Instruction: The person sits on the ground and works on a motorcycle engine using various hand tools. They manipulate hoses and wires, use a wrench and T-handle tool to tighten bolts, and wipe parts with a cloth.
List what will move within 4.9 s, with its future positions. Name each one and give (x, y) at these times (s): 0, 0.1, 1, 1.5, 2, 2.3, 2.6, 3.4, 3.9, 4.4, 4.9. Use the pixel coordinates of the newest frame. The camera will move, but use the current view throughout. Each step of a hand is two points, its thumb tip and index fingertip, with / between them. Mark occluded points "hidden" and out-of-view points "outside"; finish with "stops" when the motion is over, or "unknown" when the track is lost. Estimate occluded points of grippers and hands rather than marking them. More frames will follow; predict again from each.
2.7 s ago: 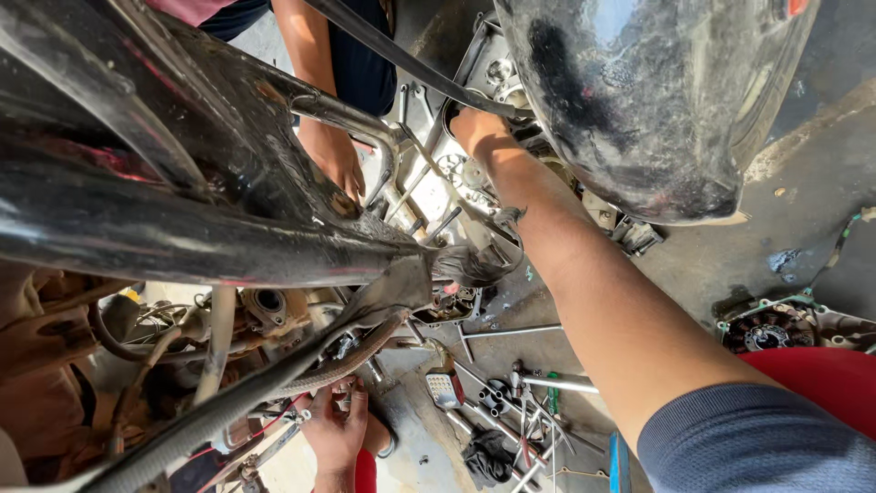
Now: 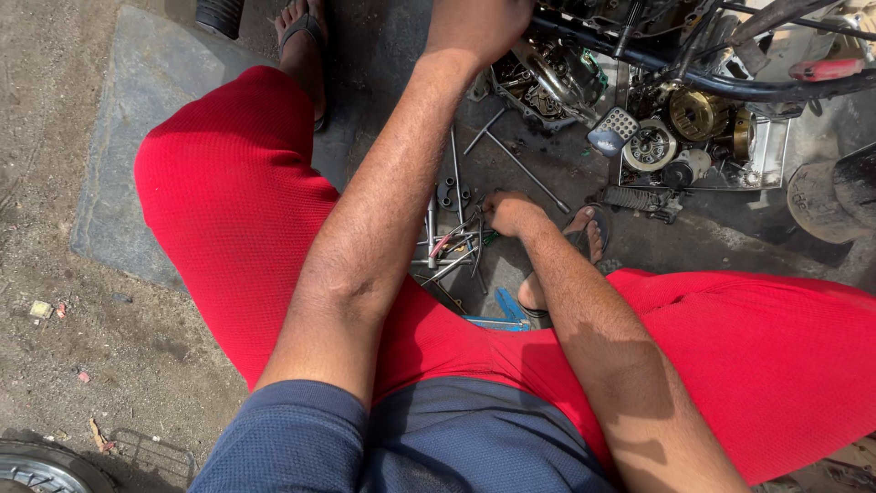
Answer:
dark grey cloth rag: (389, 225) (389, 225) (389, 225) (389, 225) (412, 203) (452, 159) (471, 178) (382, 123) (394, 132) (318, 108) (471, 179)
steel wrench handle bar: hidden hidden hidden hidden hidden hidden hidden hidden hidden (413, 132) (433, 186)
short steel socket extension: hidden (417, 222) (417, 222) (417, 222) (417, 222) (417, 222) (417, 222) (417, 222) (413, 186) hidden hidden
right hand: (484, 216)/(481, 206) (482, 216)/(479, 206) (529, 5)/(499, 12) (386, 163)/(406, 129) (392, 170)/(403, 171) (462, 120)/(466, 134) (489, 149)/(478, 123) (369, 260)/(374, 253) (374, 233)/(377, 221) (388, 126)/(398, 147) (415, 198)/(419, 220)

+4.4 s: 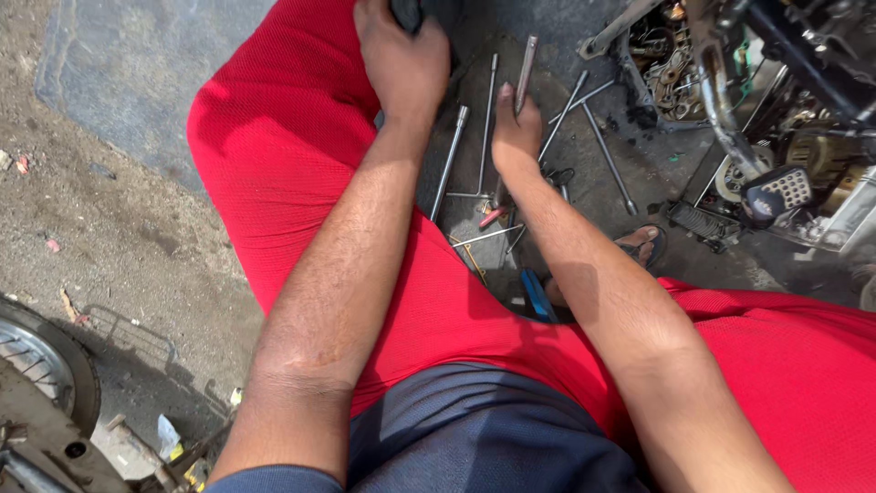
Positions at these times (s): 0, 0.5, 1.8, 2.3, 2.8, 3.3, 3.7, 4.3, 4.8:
dark grey cloth rag: (422, 16) (590, 180) hidden (549, 191) (469, 214) (538, 144) (651, 249) (616, 247) (672, 300)
steel wrench handle bar: (524, 85) (552, 185) (585, 320) (575, 337) (546, 315) (665, 215) (772, 218) (607, 199) (658, 247)
long steel socket extension: (449, 162) (449, 162) (449, 162) (449, 162) (474, 139) (491, 113) (622, 180) (655, 180) (700, 179)
left hand: (438, 7)/outside (570, 119)/(568, 139) (572, 282)/(571, 260) (528, 136)/(530, 105) (454, 167)/(441, 159) (497, 94)/(504, 101) (604, 164)/(622, 178) (575, 168)/(586, 182) (639, 166)/(633, 175)
right hand: (499, 70)/(495, 94) (531, 196)/(515, 214) (611, 365)/(616, 348) (626, 389)/(635, 384) (600, 359)/(612, 351) (666, 305)/(657, 305) (726, 324)/(708, 293) (626, 275)/(648, 248) (644, 280)/(656, 256)

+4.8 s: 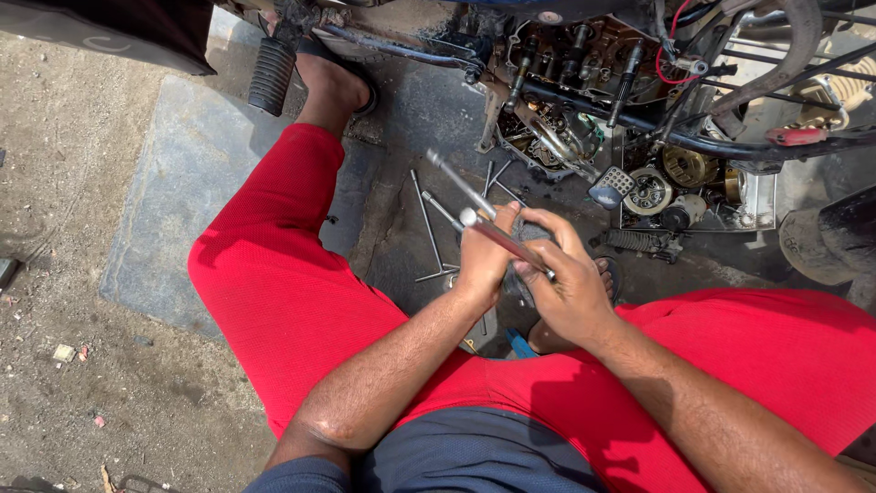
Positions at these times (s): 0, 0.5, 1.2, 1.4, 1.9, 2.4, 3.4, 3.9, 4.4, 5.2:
steel wrench handle bar: (509, 244) (525, 303) (515, 282) (529, 286) (562, 298) (590, 294) (638, 326) (643, 297) (647, 299) (578, 277)
long steel socket extension: (461, 182) (512, 220) outside outside outside outside (747, 92) (671, 66) (578, 94) (565, 109)
left hand: (508, 205)/(514, 213) (386, 447)/(372, 448) (608, 263)/(601, 231) (592, 259)/(594, 245) (610, 302)/(612, 286) (740, 402)/(640, 395) (590, 215)/(574, 245) (605, 226)/(585, 249) (616, 229)/(599, 254) (656, 236)/(641, 266)
right hand: (512, 269)/(512, 250) (525, 313)/(528, 345) (551, 238)/(551, 268) (562, 242)/(559, 277) (557, 249)/(555, 283) (555, 233)/(545, 268) outside/(873, 292) (707, 379)/(737, 372) (707, 350)/(719, 332) (486, 310)/(525, 300)

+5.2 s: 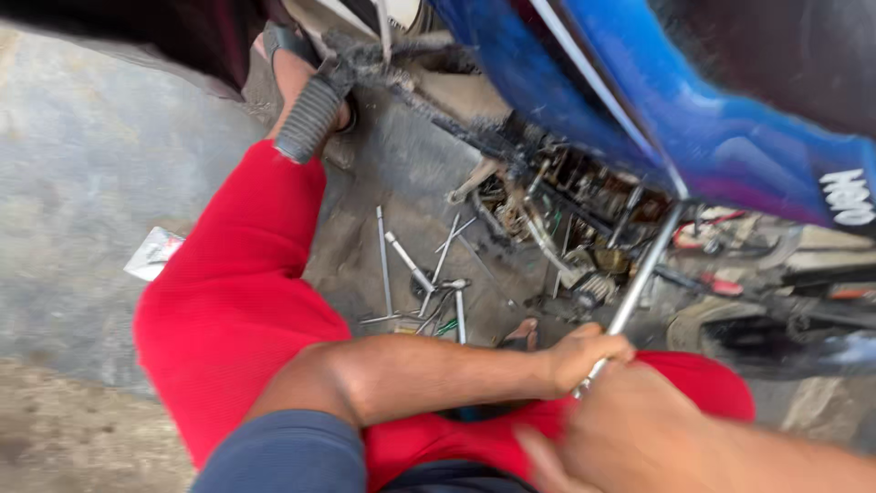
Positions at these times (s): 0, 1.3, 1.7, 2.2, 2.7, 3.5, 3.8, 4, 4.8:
steel wrench handle bar: (582, 390) (528, 363) (569, 389) (527, 404) (457, 313) (439, 299) (430, 293) (424, 291) (410, 281)
long steel socket extension: (641, 278) (606, 270) (625, 292) (556, 288) (509, 217) (486, 206) (472, 210) (470, 205) (464, 187)
left hand: (628, 352)/(610, 372) (564, 374)/(573, 310) (548, 338)/(568, 313) (530, 362)/(543, 342) (480, 288)/(491, 280) (455, 276)/(458, 259) (439, 263)/(438, 244) (442, 265)/(441, 245) (373, 264)/(371, 255)
right hand: (532, 438)/(558, 423) (566, 404)/(563, 407) (640, 418)/(640, 408) (533, 345)/(511, 325) (484, 278)/(470, 262) (457, 266)/(452, 241) (443, 263)/(438, 228) (417, 291)/(405, 274) (388, 281)/(378, 257)

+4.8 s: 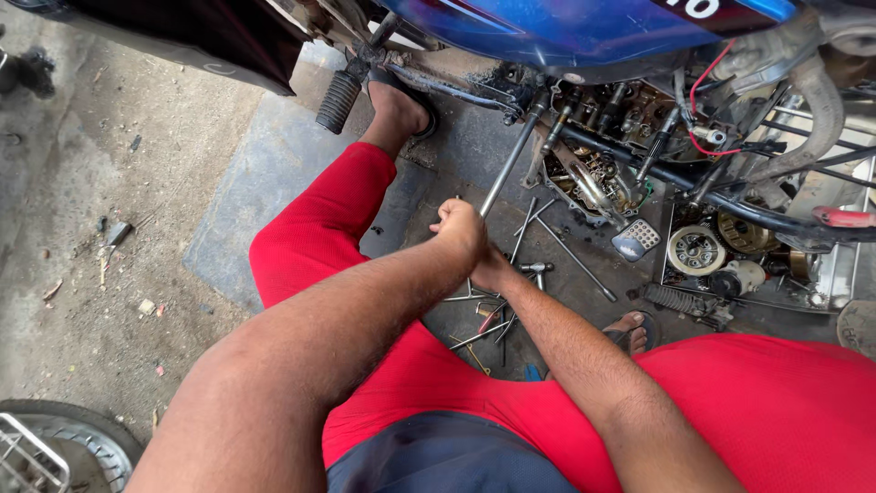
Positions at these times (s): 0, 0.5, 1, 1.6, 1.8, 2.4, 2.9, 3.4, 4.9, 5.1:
steel wrench handle bar: (468, 249) (463, 244) (464, 243) (472, 242) (475, 242) (482, 242) (464, 261) (484, 265) (510, 289) (516, 287)
long steel socket extension: (512, 157) (503, 158) (503, 147) (506, 145) (505, 146) (493, 147) (479, 147) (495, 154) (497, 200) (482, 206)
left hand: (442, 238)/(443, 232) (457, 249)/(456, 229) (479, 235)/(466, 215) (470, 231)/(460, 192) (475, 223)/(466, 187) (463, 215)/(464, 188) (459, 217)/(459, 180) (472, 213)/(473, 182) (488, 245)/(490, 238) (429, 226)/(433, 212)
right hand: (432, 239)/(429, 222) (436, 246)/(441, 242) (428, 240)/(433, 220) (432, 249)/(432, 233) (443, 262)/(450, 245) (448, 257)/(466, 277) (464, 269)/(471, 277) (496, 285)/(508, 286) (540, 307)/(548, 298) (550, 307)/(551, 289)

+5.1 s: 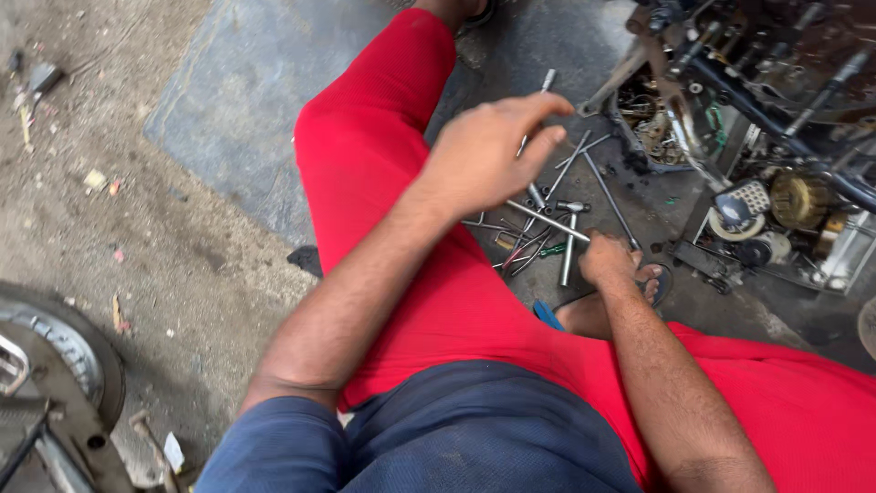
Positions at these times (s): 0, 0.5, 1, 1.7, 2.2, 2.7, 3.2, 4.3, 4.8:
dark grey cloth rag: (304, 259) (318, 266) (264, 162) hidden hidden hidden hidden hidden hidden
steel wrench handle bar: (547, 220) (573, 217) stops
left hand: (538, 139)/(541, 122) (341, 262)/(309, 278) (261, 171)/(261, 176) (655, 94)/(664, 94) (642, 22)/(694, 26) (641, 27)/(684, 27) (639, 30)/(680, 30) (673, 3)/(710, 33) outside
right hand: (586, 247)/(587, 228) (543, 262)/(545, 251) (613, 239)/(608, 223) (696, 226)/(692, 204) (698, 199)/(699, 190) stops

